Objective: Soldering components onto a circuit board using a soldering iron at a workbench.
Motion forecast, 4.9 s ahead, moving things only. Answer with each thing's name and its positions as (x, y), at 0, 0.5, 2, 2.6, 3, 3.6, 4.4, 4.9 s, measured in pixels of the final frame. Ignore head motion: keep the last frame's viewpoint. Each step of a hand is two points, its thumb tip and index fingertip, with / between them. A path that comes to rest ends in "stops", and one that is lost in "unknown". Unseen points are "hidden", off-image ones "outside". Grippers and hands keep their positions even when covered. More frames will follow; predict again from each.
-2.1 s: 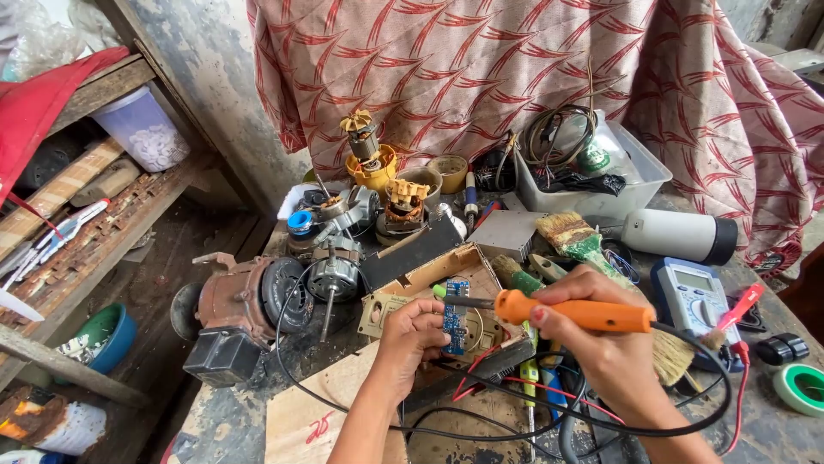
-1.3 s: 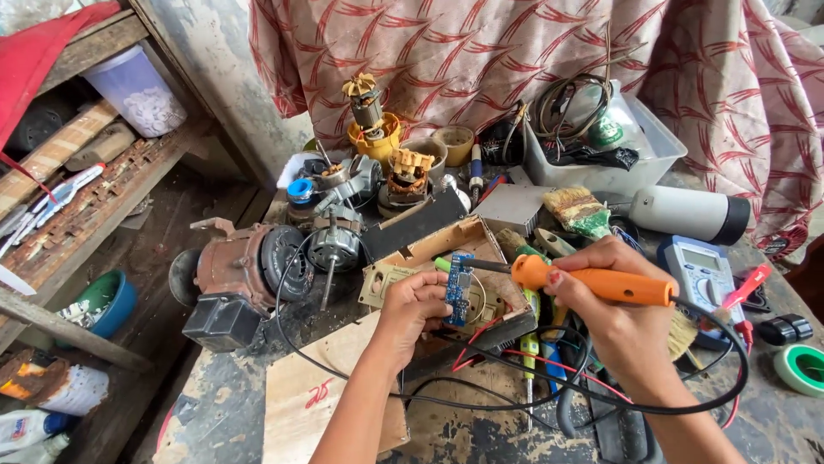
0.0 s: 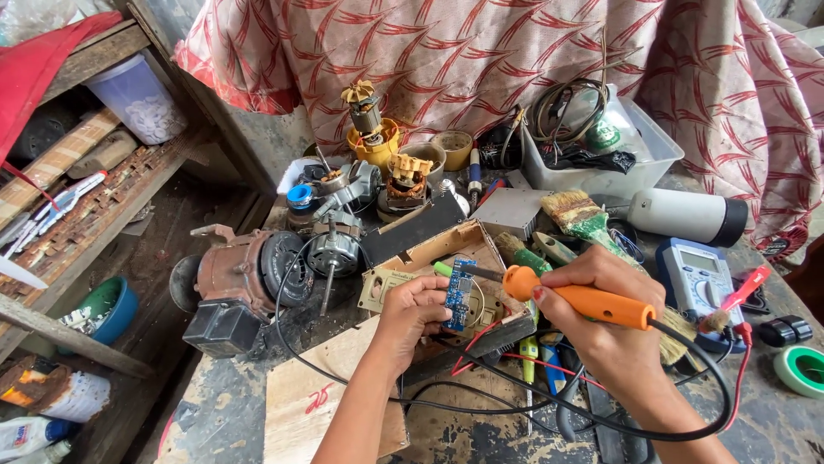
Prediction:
orange soldering iron: (561, 296) (547, 306) (556, 296) (561, 294) (551, 303) (551, 302) (554, 298) (557, 296)
right hand: (541, 286)/(545, 290) (528, 296)/(530, 303) (538, 287)/(539, 295) (542, 285)/(544, 292) (531, 295)/(534, 298) (532, 294)/(536, 297) (538, 287)/(538, 296) (539, 289)/(540, 292)

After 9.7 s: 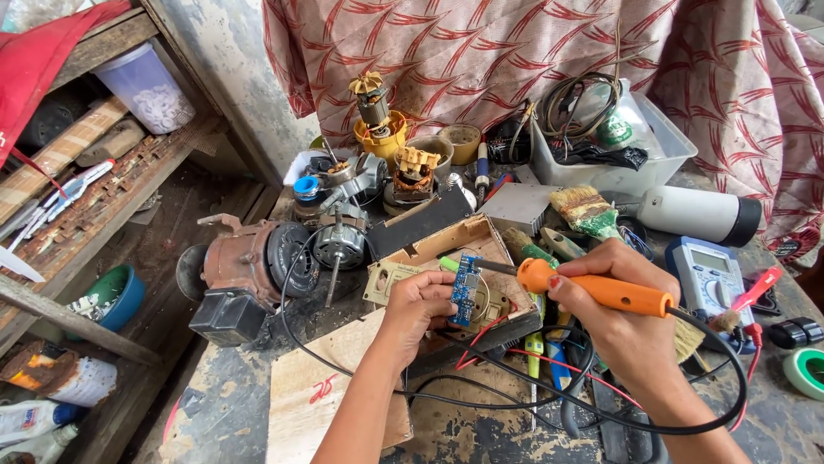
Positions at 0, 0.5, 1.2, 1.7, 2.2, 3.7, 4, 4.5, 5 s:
right hand: (556, 278)/(560, 277) (554, 283)/(557, 283) (557, 284)/(557, 286) (557, 279)/(559, 278) (553, 287)/(555, 287) (548, 291)/(551, 293) (552, 290)/(552, 293) (551, 283)/(553, 284) (546, 294)/(551, 298)

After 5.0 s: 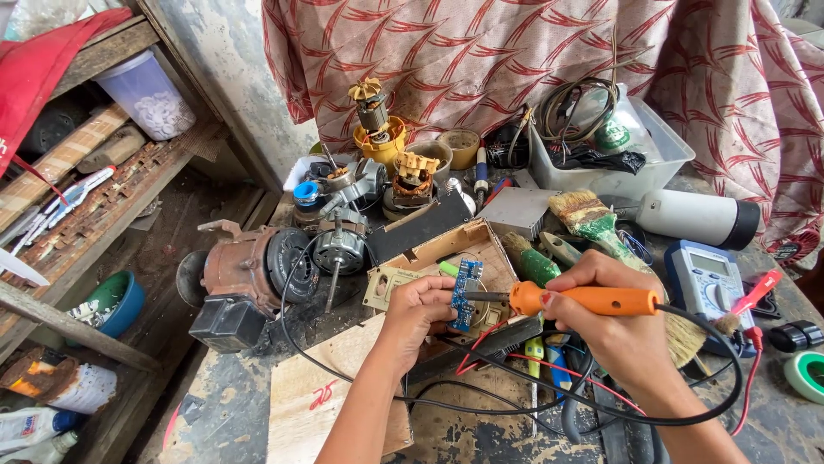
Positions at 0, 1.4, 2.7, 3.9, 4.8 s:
orange soldering iron: (565, 299) (572, 293) (577, 286) (570, 293) (578, 288)
right hand: (545, 297)/(550, 302) (555, 287)/(558, 288) (560, 278)/(568, 281) (551, 285)/(561, 289) (564, 280)/(567, 283)

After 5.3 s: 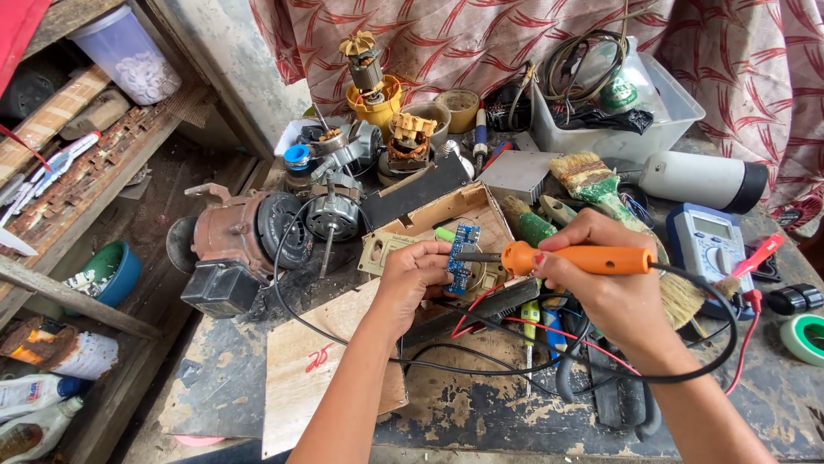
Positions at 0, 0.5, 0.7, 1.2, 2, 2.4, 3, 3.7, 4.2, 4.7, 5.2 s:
orange soldering iron: (558, 259) (571, 259) (568, 255) (555, 260) (554, 262) (561, 260) (577, 256) (569, 260) (574, 261) (569, 256) (557, 262)
right hand: (538, 257)/(546, 259) (550, 256)/(558, 256) (548, 250)/(554, 252) (536, 260)/(542, 261) (539, 260)/(541, 262) (544, 257)/(547, 262) (562, 247)/(565, 251) (548, 259)/(553, 260) (556, 257)/(559, 260) (551, 248)/(554, 253) (537, 259)/(541, 261)

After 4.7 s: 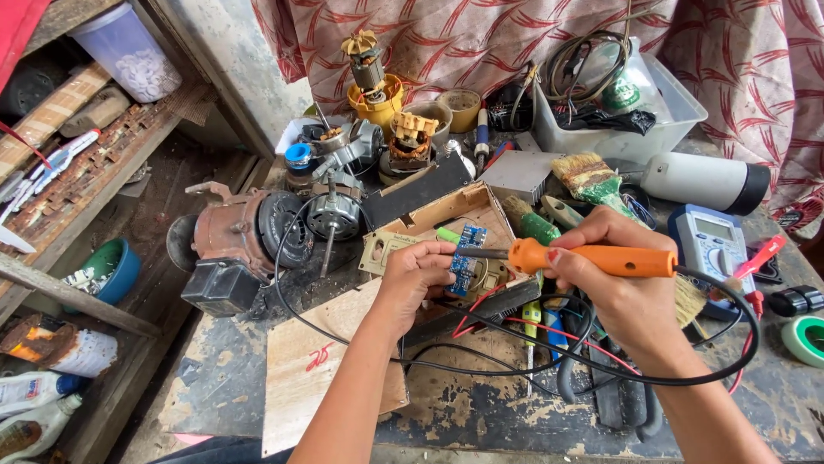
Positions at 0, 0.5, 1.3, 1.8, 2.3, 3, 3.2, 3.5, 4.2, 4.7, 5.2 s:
orange soldering iron: (572, 258) (559, 264) (564, 261) (554, 267) (559, 266) (556, 265) (569, 266) (552, 269) (568, 259) (556, 264) (556, 267)
right hand: (553, 250)/(557, 254) (540, 260)/(543, 262) (544, 255)/(549, 259) (536, 263)/(538, 268) (539, 265)/(547, 270) (538, 260)/(541, 260) (548, 264)/(552, 267) (533, 268)/(537, 270) (549, 252)/(554, 255) (535, 261)/(538, 261) (538, 266)/(540, 269)

